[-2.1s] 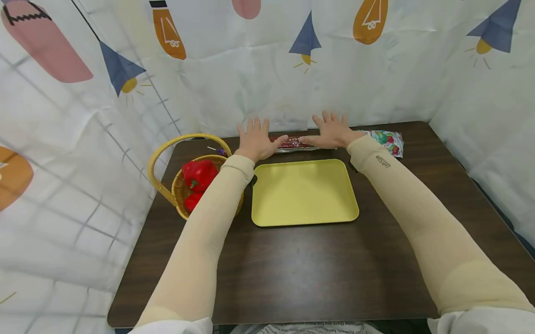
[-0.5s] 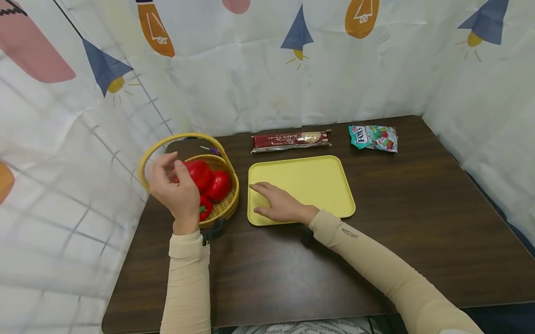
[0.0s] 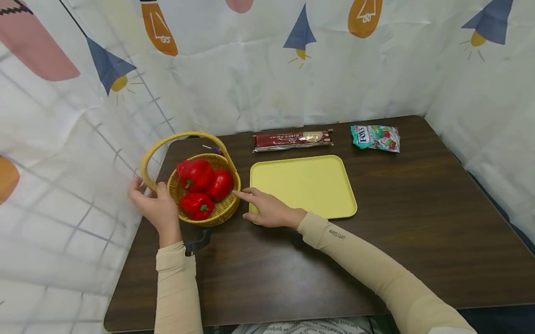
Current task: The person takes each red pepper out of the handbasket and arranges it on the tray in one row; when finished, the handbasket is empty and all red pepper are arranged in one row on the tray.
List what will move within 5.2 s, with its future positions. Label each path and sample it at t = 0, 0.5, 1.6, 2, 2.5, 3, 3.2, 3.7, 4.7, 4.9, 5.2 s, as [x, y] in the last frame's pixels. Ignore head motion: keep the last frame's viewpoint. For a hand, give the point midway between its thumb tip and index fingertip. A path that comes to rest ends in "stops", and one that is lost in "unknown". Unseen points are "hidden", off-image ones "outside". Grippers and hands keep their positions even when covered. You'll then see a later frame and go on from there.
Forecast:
red bell pepper: [198, 174] [198, 174] [198, 174] [198, 174] [203, 173] [203, 173] [204, 177] [219, 179] [262, 173] [264, 176] [264, 179]
left hand: [137, 179] [158, 181] [170, 184] stops
right hand: [229, 206] [230, 206] [228, 182] [208, 178] [197, 171] [197, 172] [195, 176] [211, 177] [255, 168] [257, 170] [257, 174]

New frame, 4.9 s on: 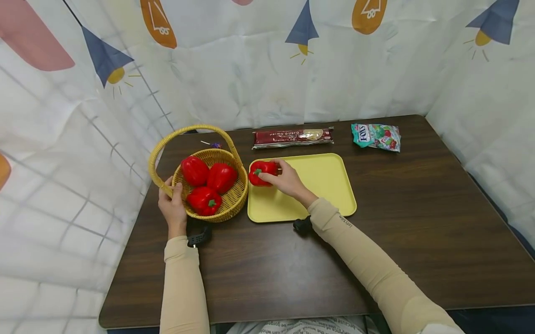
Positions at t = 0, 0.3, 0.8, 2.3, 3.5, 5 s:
right hand: [256, 168] [256, 171] [256, 167] [252, 168] [247, 157] [187, 198]

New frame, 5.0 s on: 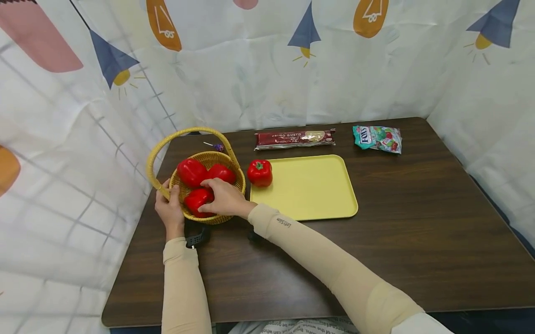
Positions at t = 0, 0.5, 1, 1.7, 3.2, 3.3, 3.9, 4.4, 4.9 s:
red bell pepper: [199, 201] [199, 201] [202, 194] [218, 187] [291, 177] [291, 177] [288, 174] [287, 172] [285, 171]
right hand: [190, 198] [189, 202] [191, 196] [209, 184] [280, 172] [280, 173] [281, 169] stops

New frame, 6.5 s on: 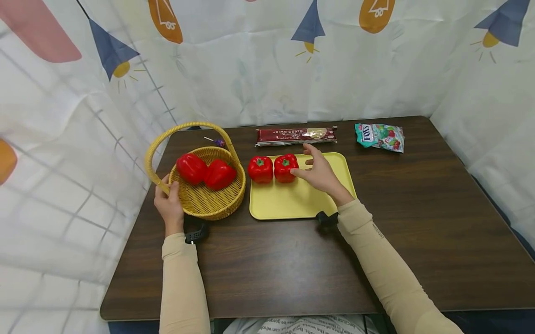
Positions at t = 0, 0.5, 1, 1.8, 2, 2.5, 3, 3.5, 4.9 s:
red bell pepper: [220, 174] [220, 174] [220, 174] [217, 175] [215, 175] [212, 179] [203, 190] [202, 190] [226, 185]
right hand: [289, 157] [260, 166] [218, 187] [202, 177] [202, 176] [203, 178] [199, 184] [197, 189] [217, 177]

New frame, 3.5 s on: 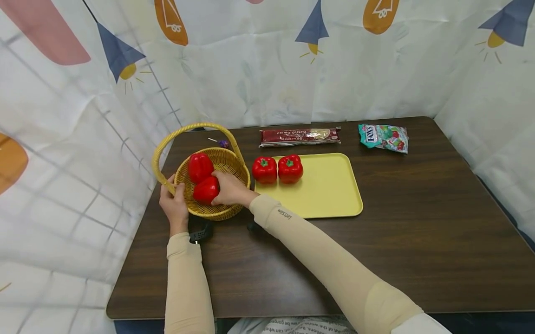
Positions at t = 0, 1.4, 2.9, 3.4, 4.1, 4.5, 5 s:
red bell pepper: [206, 190] [231, 185] [297, 160] [317, 151] [319, 162] [318, 167] [317, 167]
right hand: [201, 189] [222, 177] [292, 153] [313, 145] [312, 157] [310, 164] [311, 163]

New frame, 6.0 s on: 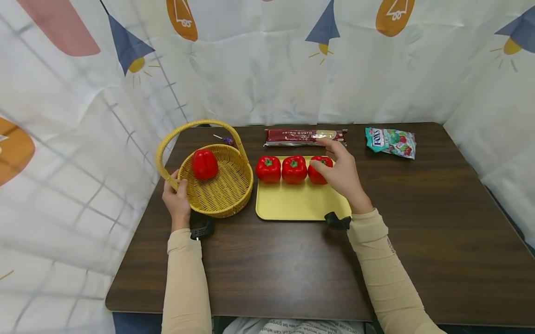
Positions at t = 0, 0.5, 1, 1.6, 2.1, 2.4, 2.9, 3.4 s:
right hand: [306, 151] [236, 184] [212, 183] [201, 172] [200, 165] stops

